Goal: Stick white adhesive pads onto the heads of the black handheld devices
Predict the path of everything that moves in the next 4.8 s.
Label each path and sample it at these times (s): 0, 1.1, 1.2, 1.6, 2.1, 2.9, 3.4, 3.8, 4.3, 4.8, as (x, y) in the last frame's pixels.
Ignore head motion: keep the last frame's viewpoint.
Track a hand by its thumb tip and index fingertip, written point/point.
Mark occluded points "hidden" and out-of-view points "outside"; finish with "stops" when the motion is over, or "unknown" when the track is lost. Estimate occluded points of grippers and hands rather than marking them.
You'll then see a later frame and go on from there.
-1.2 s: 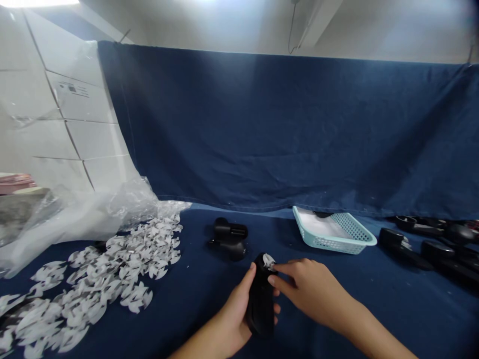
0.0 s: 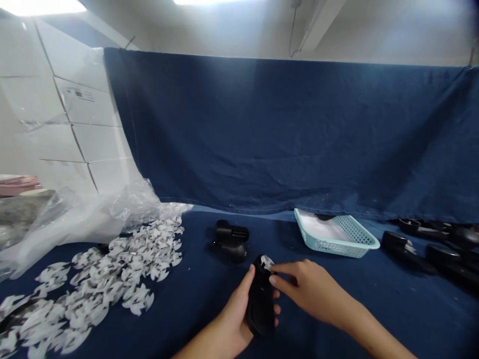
right hand: (275, 276)/(271, 284) (272, 273)/(262, 269) (273, 274)/(263, 265) (275, 266)/(274, 274) (276, 256)/(285, 290) (274, 269)/(286, 290) (271, 272)/(264, 263) (274, 266)/(274, 275) (273, 271)/(274, 284) (274, 267)/(271, 272)

